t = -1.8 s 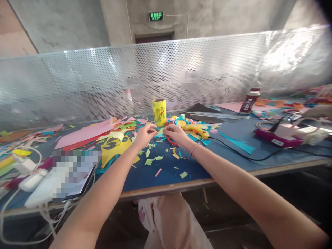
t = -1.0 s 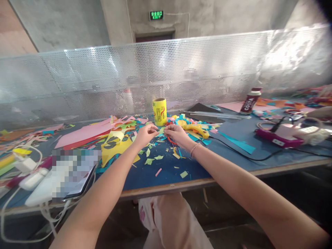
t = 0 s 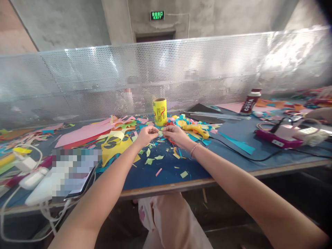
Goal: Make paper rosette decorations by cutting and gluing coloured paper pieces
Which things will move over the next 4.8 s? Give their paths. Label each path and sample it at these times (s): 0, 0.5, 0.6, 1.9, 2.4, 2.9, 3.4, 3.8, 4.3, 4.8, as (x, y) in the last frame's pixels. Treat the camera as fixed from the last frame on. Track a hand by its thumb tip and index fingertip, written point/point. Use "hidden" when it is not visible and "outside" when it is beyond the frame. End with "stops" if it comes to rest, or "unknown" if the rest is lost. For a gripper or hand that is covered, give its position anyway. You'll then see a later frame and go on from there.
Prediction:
small light green paper piece: (160, 132) (159, 132) (157, 132) (153, 131) (153, 131) (153, 131) stops
left hand: (160, 135)/(158, 133) (156, 134)/(157, 132) (154, 132)/(156, 131) (152, 125)/(154, 132) (145, 120)/(143, 130) (150, 126)/(150, 129) (154, 131)/(153, 133) (153, 132)/(152, 133) (152, 130)/(153, 132) (157, 131)/(154, 133)
right hand: (162, 133)/(164, 132) (161, 132)/(162, 132) (160, 131)/(161, 131) (155, 131)/(158, 132) stops

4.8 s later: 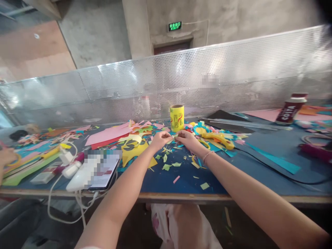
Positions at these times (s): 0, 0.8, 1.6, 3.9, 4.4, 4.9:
small light green paper piece: (173, 138) (173, 137) (173, 138) (168, 137) (169, 137) (165, 135)
yellow hot glue gun: (219, 138) (219, 138) (219, 138) hidden (230, 109) (196, 123)

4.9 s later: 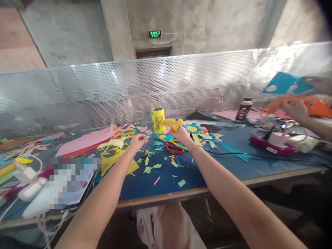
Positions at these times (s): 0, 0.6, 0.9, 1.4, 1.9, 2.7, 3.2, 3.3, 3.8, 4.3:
yellow hot glue gun: (174, 124) (167, 129) (165, 130) (164, 131) (164, 131) (165, 131) (160, 139) (160, 139) (159, 142) (159, 142)
light green paper scrap: (157, 166) (157, 166) (157, 166) (157, 166) (157, 166) (157, 166) (157, 166) (157, 166) (156, 166) (156, 141)
right hand: (170, 131)/(172, 130) (170, 136)/(173, 135) (168, 138)/(171, 135) (166, 138)/(170, 135) (166, 138)/(170, 136) (164, 139)/(170, 134) (163, 140)/(168, 141) (163, 140)/(167, 137) (158, 169)/(156, 166) (156, 142)/(157, 142)

